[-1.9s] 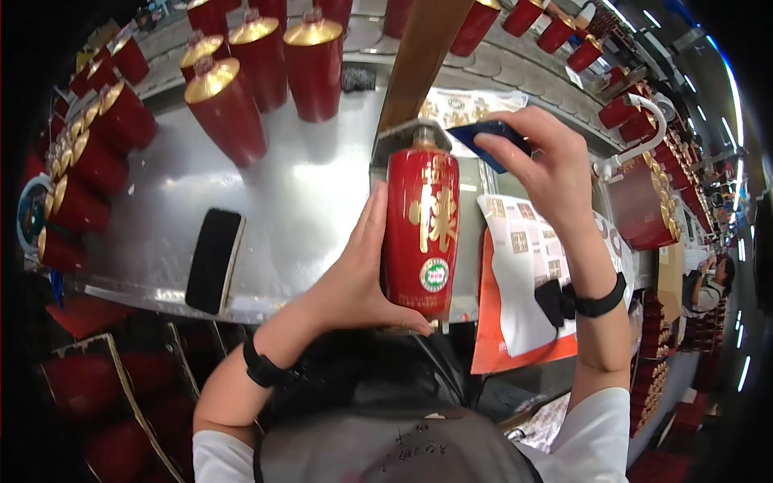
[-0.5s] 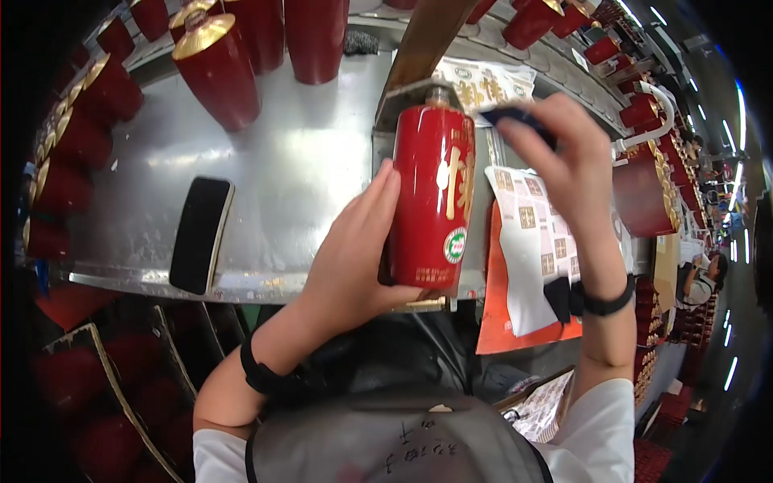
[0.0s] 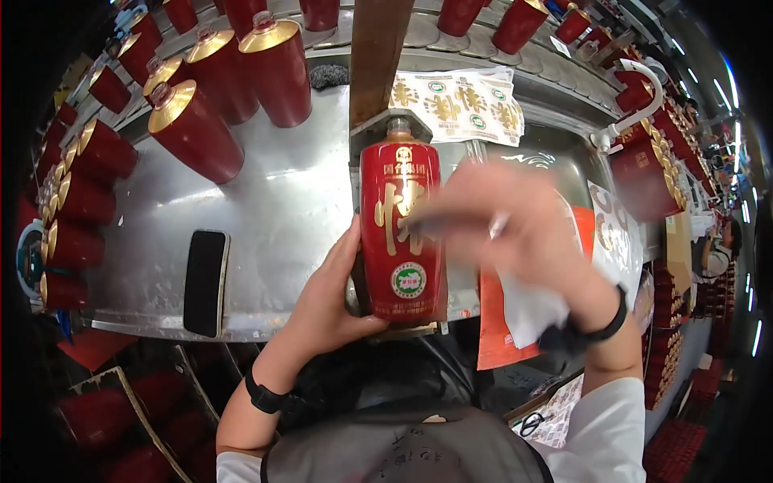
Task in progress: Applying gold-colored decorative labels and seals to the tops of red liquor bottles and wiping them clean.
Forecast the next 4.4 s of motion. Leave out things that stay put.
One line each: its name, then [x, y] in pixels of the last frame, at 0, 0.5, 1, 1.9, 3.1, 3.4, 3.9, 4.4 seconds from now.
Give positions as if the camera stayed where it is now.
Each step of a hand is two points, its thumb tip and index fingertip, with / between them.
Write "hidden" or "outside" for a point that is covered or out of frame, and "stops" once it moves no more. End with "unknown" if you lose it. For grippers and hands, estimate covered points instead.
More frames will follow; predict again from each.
blue plastic scraper: [441, 225] [419, 248] [447, 100] [420, 252] [444, 326] [432, 324] [446, 221] [588, 176]
left hand: [386, 317]/[359, 215] [385, 314]/[362, 215] [392, 320]/[367, 219] [371, 316]/[358, 220] [413, 308]/[373, 217] [413, 305]/[374, 214] [410, 310]/[367, 217] [407, 305]/[426, 242]
right hand: [450, 190]/[447, 168] [430, 248]/[419, 230] [428, 143]/[424, 125] [428, 262]/[417, 234] [465, 341]/[442, 325] [453, 340]/[433, 321] [453, 236]/[458, 216] [591, 161]/[584, 158]

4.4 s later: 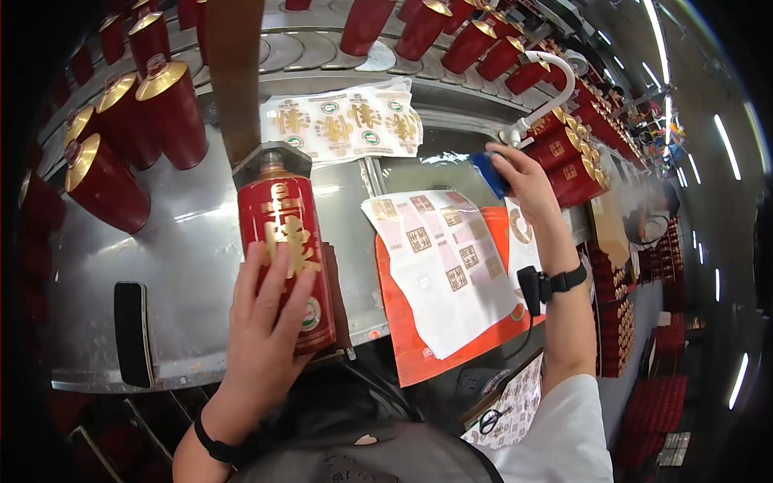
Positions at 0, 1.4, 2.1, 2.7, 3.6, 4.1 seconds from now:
blue plastic scraper: [490, 174] [487, 256] [457, 348] [458, 352] hidden hidden
small gold decal on clear film: [453, 217] [430, 218] [373, 274] [363, 289] [338, 286] [342, 289]
left hand: [314, 336]/[311, 274] [367, 310]/[358, 225] [361, 287]/[353, 285] [349, 287]/[349, 277] [310, 272]/[317, 274] [310, 269]/[320, 275]
right hand: [493, 158]/[486, 157] [445, 205]/[441, 206] [400, 329]/[398, 315] [406, 315]/[403, 312] [404, 324]/[413, 294] [425, 321]/[420, 295]

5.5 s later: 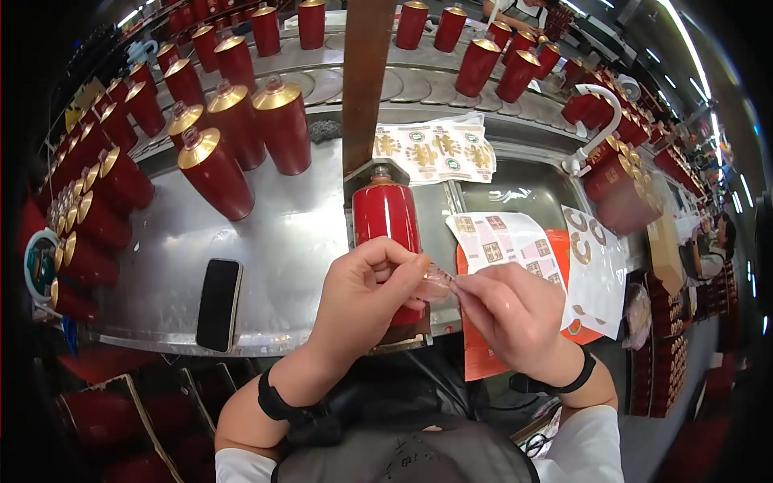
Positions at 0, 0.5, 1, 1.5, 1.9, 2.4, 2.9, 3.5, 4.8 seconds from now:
small gold decal on clear film: [435, 284] [439, 292] [433, 299] [430, 297] [431, 300] [444, 298] [461, 316] [461, 321] [460, 328]
left hand: [421, 265]/[422, 268] [423, 263]/[422, 278] [432, 274]/[427, 281] [423, 271]/[420, 281] [419, 276]/[417, 281] [419, 308]/[429, 280] [438, 344]/[450, 322] [428, 334]/[438, 320] [443, 342]/[452, 334]
right hand: [465, 293]/[466, 279] [467, 279]/[464, 271] [461, 296]/[468, 286] [455, 302]/[451, 292] [459, 294]/[452, 291] [480, 323]/[469, 307] [484, 335]/[467, 326] [484, 333]/[468, 327] [471, 340]/[460, 339]

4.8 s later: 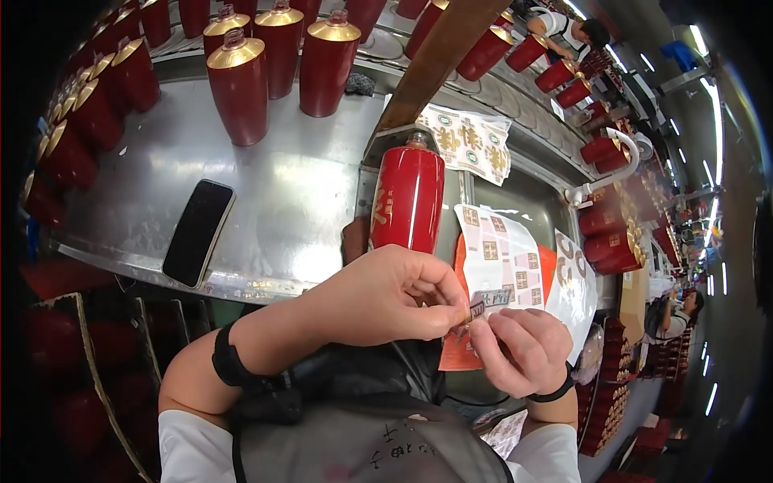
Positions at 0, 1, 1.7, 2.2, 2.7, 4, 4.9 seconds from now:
small gold decal on clear film: [472, 313] [472, 326] [468, 330] [464, 333] [455, 330] [457, 338] [456, 336]
left hand: [454, 324]/[462, 317] [451, 332]/[459, 325] [454, 333]/[459, 325] [445, 333]/[452, 328] [419, 312]/[424, 306] [455, 355]/[458, 346] [458, 357]/[466, 343]
right hand: [476, 328]/[472, 323] [479, 325]/[476, 319] [477, 328]/[474, 318] [478, 329]/[473, 324] [490, 358]/[494, 348] [493, 357]/[493, 346] [486, 355]/[487, 341]

